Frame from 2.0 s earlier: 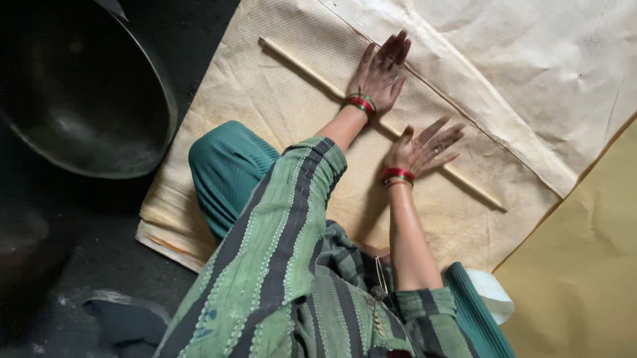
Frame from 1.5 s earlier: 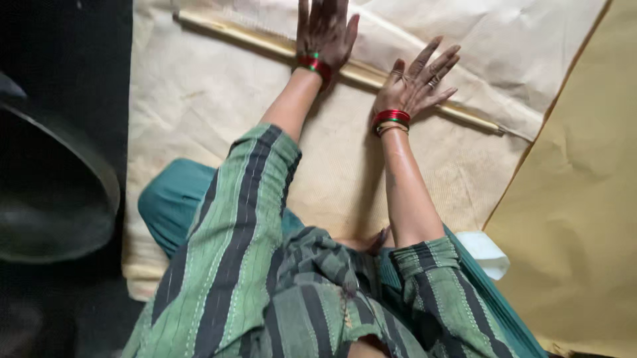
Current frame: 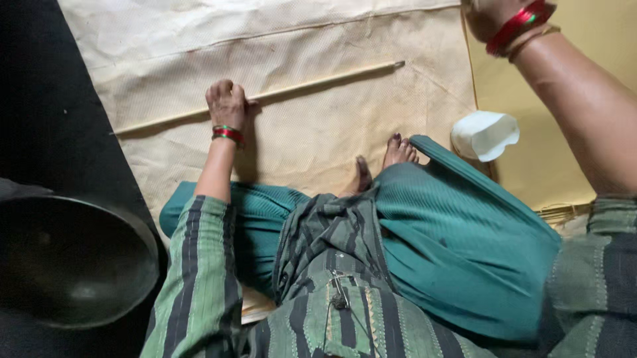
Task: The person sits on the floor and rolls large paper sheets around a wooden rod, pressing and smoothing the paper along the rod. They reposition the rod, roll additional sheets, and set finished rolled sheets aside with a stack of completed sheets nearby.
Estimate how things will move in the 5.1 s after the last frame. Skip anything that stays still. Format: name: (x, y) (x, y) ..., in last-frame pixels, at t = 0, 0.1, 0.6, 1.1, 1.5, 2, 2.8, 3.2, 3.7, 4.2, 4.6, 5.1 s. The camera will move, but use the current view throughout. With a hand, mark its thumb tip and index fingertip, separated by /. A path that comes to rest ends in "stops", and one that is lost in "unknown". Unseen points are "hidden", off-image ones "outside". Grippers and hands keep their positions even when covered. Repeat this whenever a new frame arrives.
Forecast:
rolled yellow paper tube: (267, 96) (276, 100) (310, 132) (309, 87) (294, 152) (296, 94) (290, 110) (296, 117) (300, 110) (275, 130) (262, 121) (263, 102)
thin metal rod: (267, 96) (276, 100) (313, 131) (309, 87) (294, 152) (296, 94) (290, 110) (296, 117) (300, 110) (288, 107) (279, 105) (266, 102)
left hand: (264, 104)/(245, 91) (276, 107)/(262, 99) (269, 126)/(244, 105) (260, 98)/(232, 81) (244, 157)/(212, 140) (215, 63)/(184, 50) (220, 73)/(182, 57) (261, 125)/(245, 117) (263, 66)/(230, 45) (268, 132)/(248, 117) (280, 96)/(249, 80) (252, 109)/(234, 106)
right hand: (456, 9)/(463, 13) (428, 52)/(440, 29) (384, 114)/(402, 86) (385, 70)/(419, 20) (387, 130)/(416, 103) (399, 36)/(440, 2) (385, 48)/(415, 17) (377, 103)/(399, 77) (379, 53)/(407, 21) (379, 116)/(404, 85) (369, 82)/(393, 52) (345, 107)/(358, 73)

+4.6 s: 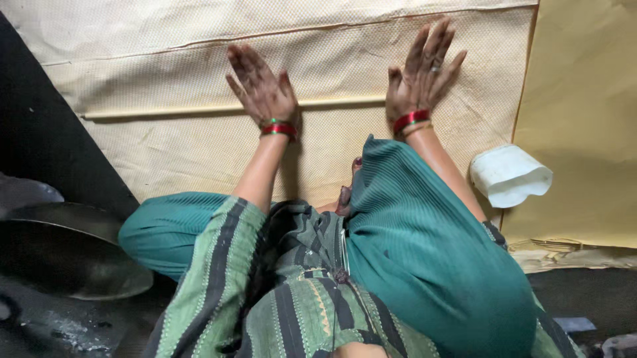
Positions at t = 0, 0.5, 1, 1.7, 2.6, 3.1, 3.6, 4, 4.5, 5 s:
rolled yellow paper tube: (259, 107) (264, 109) (301, 123) (416, 108) outside outside (22, 328) (267, 205) (597, 314) outside
thin metal rod: (277, 88) (264, 82) (293, 114) hidden hidden hidden outside (314, 55) (320, 48) (333, 47)
white plastic cup: (511, 176) (511, 176) (511, 176) (511, 176) (511, 176) (511, 176) (511, 176) (511, 176) (511, 176) (483, 198)
left hand: (282, 71)/(245, 51) (249, 89)/(228, 82) (232, 78)/(195, 53) (416, 89)/(392, 76) outside/(310, 344) (316, 319)/(299, 294) (68, 243)/(76, 250) (228, 132)/(215, 140) (439, 153)/(467, 121) (432, 198)/(472, 164)
right hand: (390, 67)/(427, 28) (358, 92)/(376, 54) (374, 67)/(410, 36) outside unknown

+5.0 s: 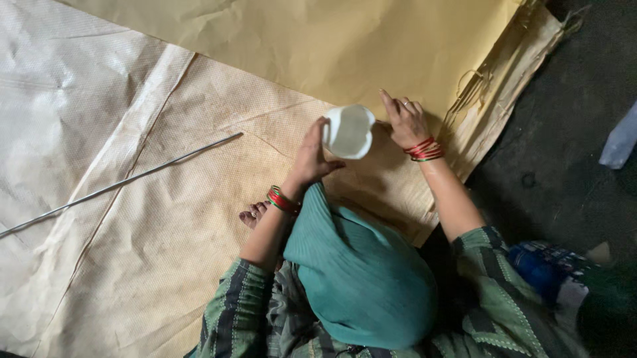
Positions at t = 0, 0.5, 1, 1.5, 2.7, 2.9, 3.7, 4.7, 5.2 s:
thin metal rod: (119, 184) (119, 184) (119, 184) (119, 184) (119, 184) (119, 184) hidden (69, 202) (149, 237)
white plastic cup: (348, 131) (368, 156) stops
large yellow paper sheet: (338, 45) (341, 41) (342, 58) (358, 53) (150, 105) (139, 147) (11, 289) outside outside
left hand: (343, 167)/(327, 122) (340, 160)/(329, 139) (323, 138)/(316, 127) (311, 135)/(306, 130) (81, 161)/(76, 154) (52, 269)/(51, 257) (251, 284)/(230, 261) outside outside
right hand: (390, 120)/(382, 86) (398, 91)/(409, 52) (405, 69)/(412, 42) (355, 110)/(350, 72) (145, 237)/(97, 248) (196, 96)/(173, 62) (227, 104)/(210, 81) (157, 86)/(122, 69) (221, 127)/(184, 119)

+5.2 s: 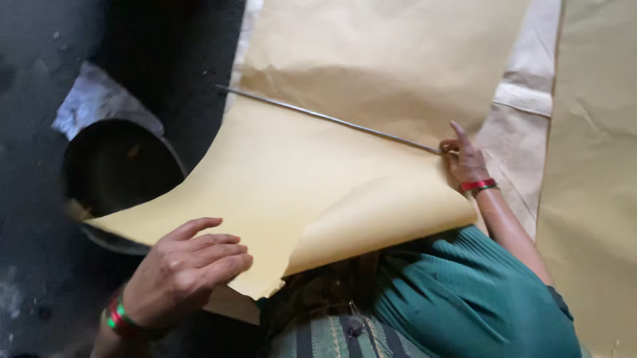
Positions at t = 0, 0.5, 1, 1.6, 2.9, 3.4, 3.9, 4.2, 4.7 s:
thin metal rod: (333, 119) hidden hidden (349, 138) (358, 139) (376, 136) (369, 141) (360, 150) (349, 160)
large yellow paper sheet: (343, 139) (405, 61) (380, 67) (380, 47) (396, 40) (406, 40) (405, 47) (386, 69) (379, 96)
left hand: (231, 265)/(250, 256) outside outside (316, 137)/(316, 117) (290, 121)/(290, 113) (330, 126)/(332, 128) (302, 126)/(298, 121) (327, 138)/(325, 139) (275, 138)/(254, 125)
right hand: (448, 153)/(452, 124) (498, 196)/(522, 190) (381, 203)/(394, 173) (382, 165)/(397, 134) (457, 143)/(465, 119) (436, 146)/(446, 127) (433, 155)/(441, 147) (411, 157)/(413, 145) (446, 179)/(467, 166)

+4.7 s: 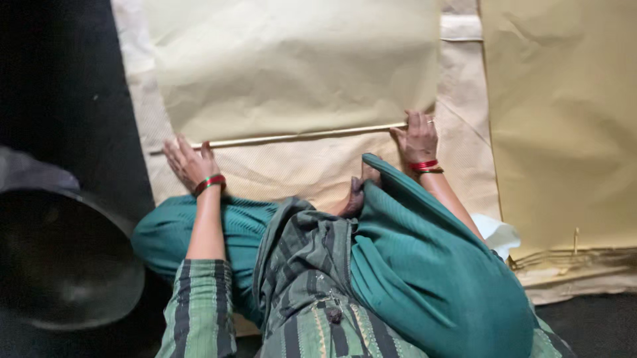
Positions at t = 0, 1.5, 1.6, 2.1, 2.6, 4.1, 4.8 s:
thin metal rod: (294, 137) (294, 126) (289, 122) (291, 121) (292, 125) (306, 142) (313, 142)
large yellow paper sheet: (299, 65) (326, 14) (317, 19) (315, 16) (314, 18) (307, 88) (319, 92)
left hand: (207, 141)/(177, 134) (219, 114)/(203, 116) (210, 113)/(179, 115) (200, 110)/(140, 123) (203, 111)/(146, 121) (250, 138)/(250, 138) (259, 141)/(257, 139)
right hand: (390, 131)/(406, 112) (355, 126)/(364, 95) (353, 123)/(364, 91) (357, 119)/(366, 89) (354, 125)/(363, 94) (354, 140)/(358, 135) (357, 144)/(358, 137)

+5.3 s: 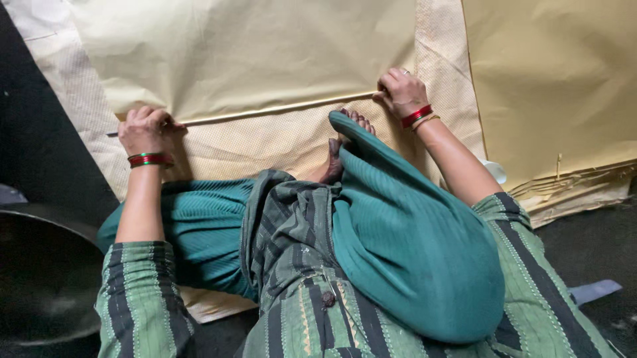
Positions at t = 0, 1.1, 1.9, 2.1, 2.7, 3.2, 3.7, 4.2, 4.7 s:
thin metal rod: (264, 110) (286, 99) (274, 84) (274, 81) (272, 125) (272, 100) (272, 98) (283, 121) (283, 82)
large yellow paper sheet: (249, 55) (279, 30) (263, 27) (256, 20) (236, 48) (235, 37) (235, 36) (256, 61) (278, 38)
left hand: (184, 125)/(168, 124) (217, 104)/(167, 103) (239, 85)/(233, 78) (238, 82)/(238, 74) (251, 128)/(245, 125) (256, 102)/(250, 95) (262, 100)/(250, 90) (274, 124)/(269, 116) (275, 80)/(272, 72)
right hand: (373, 99)/(384, 90) (343, 83)/(387, 62) (336, 46)/(375, 19) (319, 50)/outside (297, 78)/(321, 48) (290, 52)/(324, 20) (293, 19)/outside (311, 86)/(336, 58) (318, 24)/outside

